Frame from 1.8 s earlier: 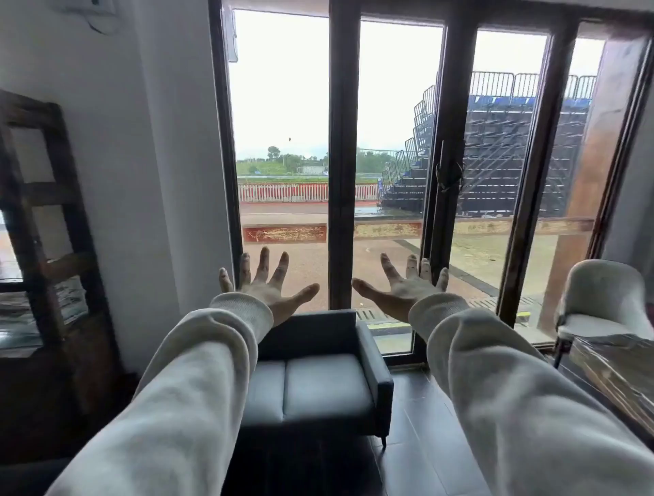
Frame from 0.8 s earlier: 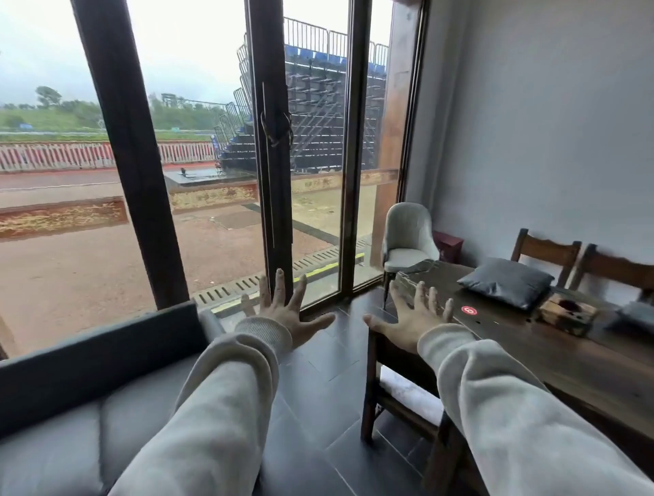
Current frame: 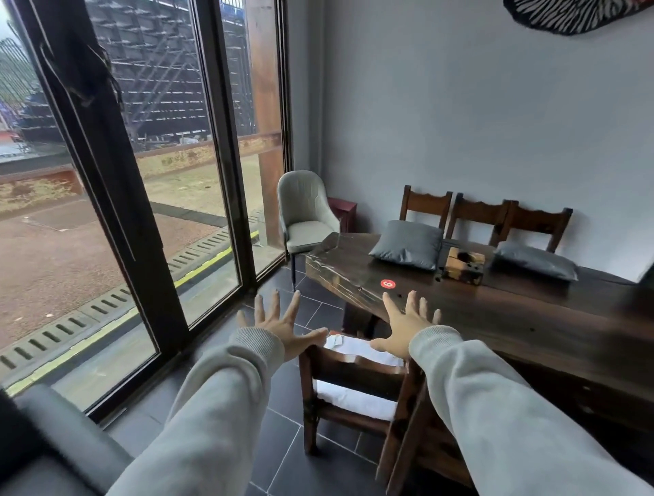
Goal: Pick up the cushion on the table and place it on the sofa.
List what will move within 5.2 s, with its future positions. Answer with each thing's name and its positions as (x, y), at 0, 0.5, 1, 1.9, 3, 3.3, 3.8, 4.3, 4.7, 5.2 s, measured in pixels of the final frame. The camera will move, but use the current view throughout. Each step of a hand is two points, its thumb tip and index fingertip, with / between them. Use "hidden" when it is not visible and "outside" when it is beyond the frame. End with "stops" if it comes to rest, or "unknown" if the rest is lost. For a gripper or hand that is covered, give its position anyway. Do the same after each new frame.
dark gray leather cushion with zipper: (409, 244) (409, 244) (409, 244) (409, 244) (400, 266) (404, 281) (423, 296) (426, 304) (423, 298) (442, 275)
left hand: (326, 330)/(297, 291) (364, 272)/(345, 250) (383, 268)/(372, 254) (398, 282)/(391, 277) (388, 287)/(380, 288) (371, 297)/(367, 289) (387, 254)/(378, 255) (408, 258)/(398, 263) (399, 259)/(390, 262) (409, 239)/(396, 239)
right hand: (371, 339)/(387, 290) (398, 280)/(414, 254) (409, 268)/(421, 251) (399, 264)/(405, 245) (408, 283)/(403, 270) (420, 307)/(411, 289) (472, 306)/(475, 323) (466, 306)/(476, 328) (464, 291)/(470, 305) (485, 260)/(499, 269)

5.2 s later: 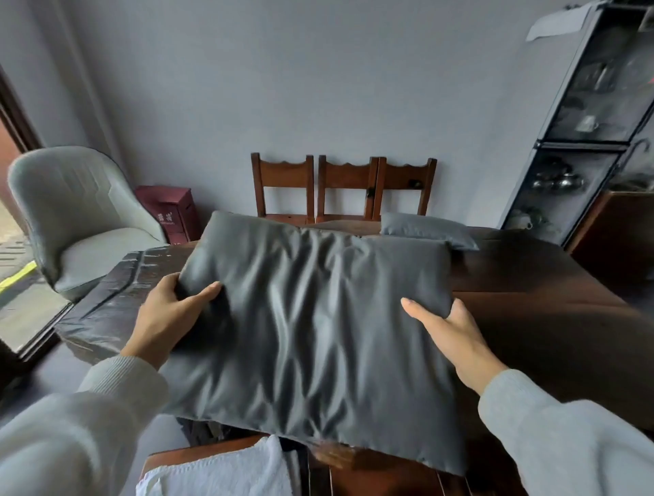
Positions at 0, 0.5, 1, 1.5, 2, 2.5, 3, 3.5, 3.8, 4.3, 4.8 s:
dark gray leather cushion with zipper: (319, 332) (404, 277) hidden hidden hidden hidden hidden hidden hidden hidden hidden
left hand: (221, 282)/(200, 279) (131, 221)/(88, 183) unknown
right hand: (402, 301)/(423, 300) (638, 172)/(618, 185) unknown

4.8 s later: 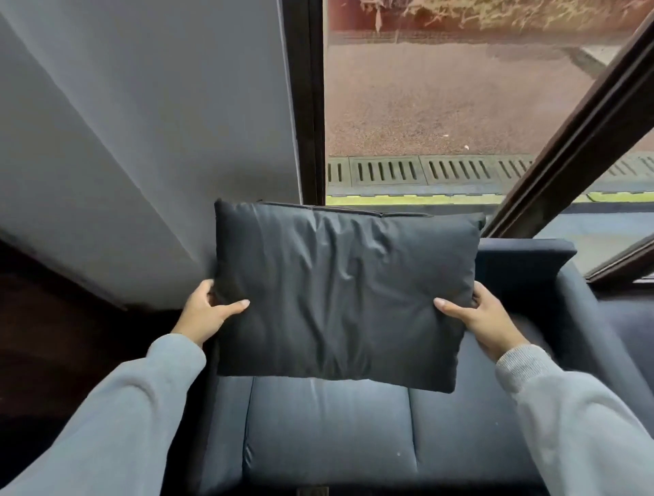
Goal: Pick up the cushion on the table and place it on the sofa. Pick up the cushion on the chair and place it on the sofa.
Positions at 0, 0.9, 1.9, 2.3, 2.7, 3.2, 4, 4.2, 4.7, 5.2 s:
dark gray leather cushion with zipper: (342, 294) (332, 277) (332, 277) (331, 284) (331, 284) (331, 284) (331, 284) (331, 284) (331, 284) hidden
left hand: (247, 306)/(233, 287) (276, 298)/(256, 282) (275, 296)/(251, 278) (299, 288)/(302, 258) (299, 285)/(303, 254) (333, 285)/(320, 257) outside/(339, 392) unknown
right hand: (435, 304)/(445, 286) (389, 296)/(392, 284) (386, 292)/(418, 274) (372, 277)/(396, 244) (377, 275)/(387, 243) (385, 277)/(396, 247) (560, 444)/(497, 294) unknown

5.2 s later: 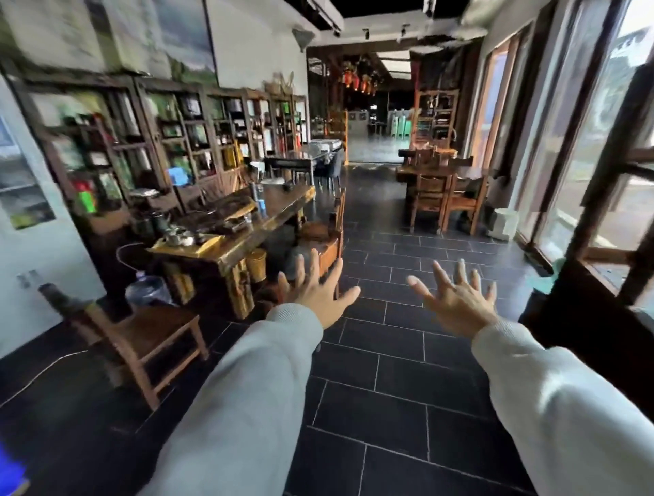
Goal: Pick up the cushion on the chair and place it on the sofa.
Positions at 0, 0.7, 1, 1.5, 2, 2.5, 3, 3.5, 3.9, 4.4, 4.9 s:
left hand: (356, 285)/(338, 256) (294, 272)/(276, 257) (325, 264)/(310, 250) (295, 241)/(283, 233) (274, 222)/(264, 216) (280, 214)/(271, 210) (281, 212)/(273, 209) (288, 225)/(287, 225) (299, 236)/(299, 237) (305, 246)/(304, 247) (306, 243)/(303, 244)
right hand: (410, 278)/(432, 260) (311, 275)/(319, 254) (335, 256)/(340, 243) (306, 237)/(316, 230) (287, 220)/(297, 216) (289, 211)/(299, 210) (290, 211)/(299, 213) (297, 235)/(308, 241) (303, 256)/(312, 265) (305, 263)/(311, 273) (303, 261)/(312, 272)

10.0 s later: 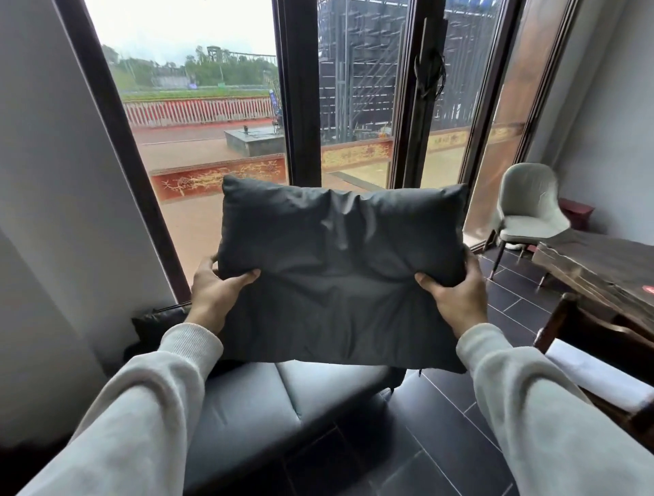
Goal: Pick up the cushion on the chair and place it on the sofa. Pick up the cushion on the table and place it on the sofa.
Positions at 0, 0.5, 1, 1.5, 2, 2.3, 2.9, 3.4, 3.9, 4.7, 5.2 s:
dark gray leather cushion: (341, 276) (330, 243) (322, 256) (312, 289) (306, 294) (304, 291) (300, 293) (302, 295) (302, 294) (301, 301) (301, 301)
left hand: (258, 271)/(230, 253) (279, 238)/(260, 231) (284, 257)/(272, 256) (284, 297)/(272, 294) (280, 310)/(266, 306) (279, 311)/(266, 308) (277, 309)/(265, 306) (275, 313)/(263, 319) (275, 312)/(263, 313) (281, 264)/(268, 255) (320, 232)/(301, 220)
right hand: (416, 274)/(455, 246) (373, 235)/(395, 227) (356, 248)/(367, 242) (341, 281)/(349, 273) (330, 289)/(337, 280) (330, 287)/(335, 277) (331, 289)/(334, 289) (331, 288)/(336, 289) (328, 289)/(335, 287) (322, 247)/(329, 240) (348, 219)/(355, 211)

